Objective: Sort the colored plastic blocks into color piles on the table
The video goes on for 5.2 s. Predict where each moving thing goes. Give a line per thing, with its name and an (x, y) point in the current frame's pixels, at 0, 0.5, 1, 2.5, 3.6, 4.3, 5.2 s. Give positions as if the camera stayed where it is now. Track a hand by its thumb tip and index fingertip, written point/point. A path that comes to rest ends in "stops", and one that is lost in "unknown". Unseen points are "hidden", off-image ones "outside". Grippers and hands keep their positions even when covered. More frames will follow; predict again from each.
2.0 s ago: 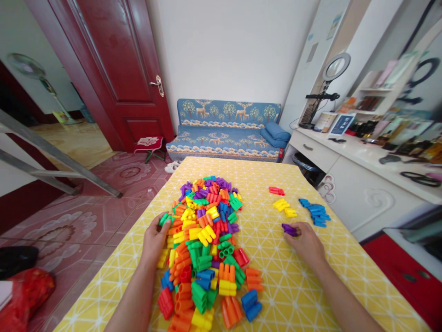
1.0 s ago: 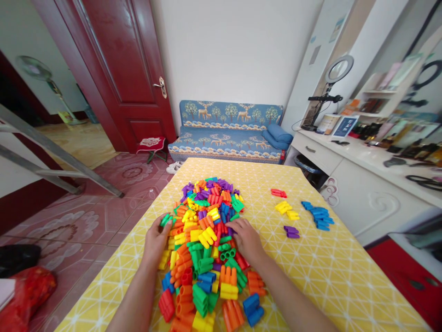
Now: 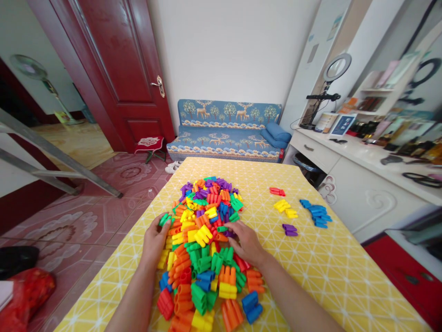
purple plastic block: (230, 234) (263, 243) (293, 253) (299, 248) (298, 240) stops
orange plastic block: hidden (255, 233) (280, 248) (254, 243) (264, 243) (323, 275) (335, 250)
right hand: (230, 239)/(224, 226) (265, 237)/(261, 230) (292, 243)/(287, 241) (298, 251)/(292, 241) (264, 239)/(265, 235) (322, 279)/(315, 270) (263, 256)/(254, 247)

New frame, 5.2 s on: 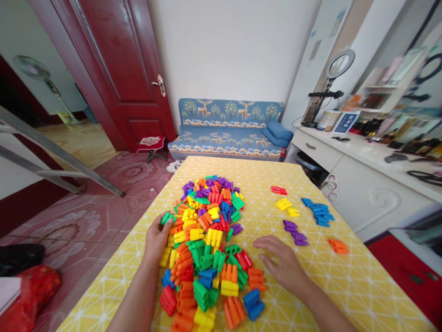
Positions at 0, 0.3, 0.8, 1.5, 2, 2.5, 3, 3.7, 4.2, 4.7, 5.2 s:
red plastic block: (244, 259) (244, 259) (267, 260) (337, 243) (331, 241) (330, 236) stops
orange plastic block: (256, 279) (256, 279) (256, 279) (256, 279) (256, 279) (256, 279) (257, 276) (309, 255) (343, 257) stops
right hand: (265, 255)/(256, 245) (249, 270)/(240, 254) (268, 248)/(273, 261) (331, 247)/(336, 241) (324, 237)/(325, 234) (316, 241)/(313, 231) (260, 283)/(251, 271) (304, 257)/(305, 244) (334, 255)/(345, 253) (319, 249)/(323, 241) (245, 279)/(233, 258)

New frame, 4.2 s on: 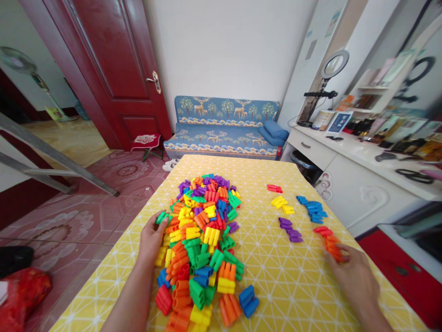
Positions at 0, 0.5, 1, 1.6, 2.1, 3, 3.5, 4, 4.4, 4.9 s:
green plastic block: (235, 265) (235, 265) (235, 261) (250, 257) (253, 260) (256, 251) (260, 258) (256, 244) (247, 251) (254, 246)
left hand: (169, 217)/(166, 211) (169, 217)/(166, 211) (169, 217)/(167, 210) (169, 217)/(166, 210) (168, 216)/(166, 211) (168, 217)/(166, 210) (168, 217)/(166, 211) (176, 216)/(170, 207) (244, 245)/(247, 226) (221, 215)/(221, 202)
right hand: (327, 250)/(337, 248) (312, 245)/(316, 237) (241, 276)/(229, 255) (252, 261)/(246, 252) (248, 261)/(245, 254) (257, 251)/(253, 246) (261, 251)/(258, 257) (255, 251)/(256, 237) (247, 260)/(250, 238) (251, 250)/(251, 239)

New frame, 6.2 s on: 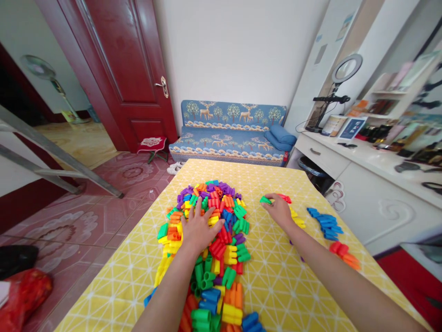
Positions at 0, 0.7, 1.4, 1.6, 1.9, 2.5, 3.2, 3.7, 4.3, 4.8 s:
green plastic block: (266, 200) (257, 195) (257, 195) (257, 194) (266, 185) stops
red plastic block: (285, 198) (278, 196) (294, 194) (298, 194) stops
green plastic block: (240, 211) (240, 211) (240, 211) (240, 211) (240, 211) (240, 209) (264, 193) (261, 192) stops
green plastic block: (242, 226) (242, 226) (242, 226) (242, 226) (242, 226) (242, 226) (242, 226) (242, 226) (245, 229) (254, 213)
right hand: (264, 203)/(265, 198) (277, 197)/(277, 194) (286, 190)/(286, 186) (259, 196)/(259, 188) (263, 189)/(264, 183) (236, 213)/(239, 204) (267, 195)/(265, 190) (259, 198)/(258, 194) (243, 223)/(244, 214) (251, 217)/(252, 209)

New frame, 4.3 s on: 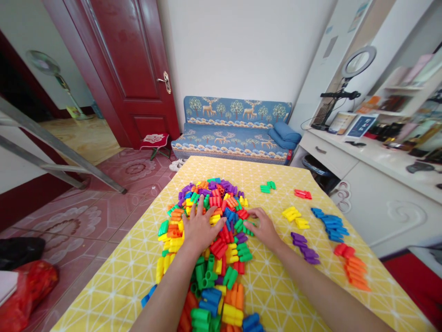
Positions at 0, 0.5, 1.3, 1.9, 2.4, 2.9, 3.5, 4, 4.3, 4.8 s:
green plastic block: (247, 229) (257, 213) (266, 192) (275, 192) stops
red plastic block: (242, 214) (242, 214) (242, 214) (248, 214) (277, 204) (301, 197) stops
orange plastic block: hidden hidden hidden (231, 203) (231, 203) (231, 203) (231, 203) (232, 206) (240, 208) (287, 256)
right hand: (245, 222)/(246, 214) (253, 216)/(254, 208) (263, 197)/(260, 194) (251, 215)/(247, 213) unknown

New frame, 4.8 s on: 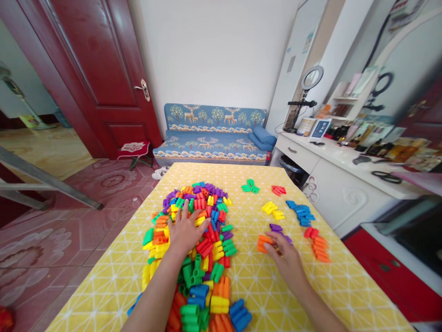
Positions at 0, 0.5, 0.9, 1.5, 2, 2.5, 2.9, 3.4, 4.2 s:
red plastic block: (311, 233) (311, 233) (311, 233) (307, 219) (276, 196) (277, 196) (280, 188) stops
orange plastic block: (264, 243) (319, 266) stops
yellow plastic block: (227, 201) (227, 201) (227, 201) (227, 201) (227, 201) (227, 201) (227, 201) (227, 201) (247, 211)
right hand: (267, 243)/(265, 235) (320, 263)/(328, 257) (321, 248)/(322, 240) (305, 220)/(305, 215) (276, 198)/(275, 193) (276, 199)/(274, 200) (274, 197)/(270, 192) (244, 206)/(237, 198) (253, 205)/(249, 202)

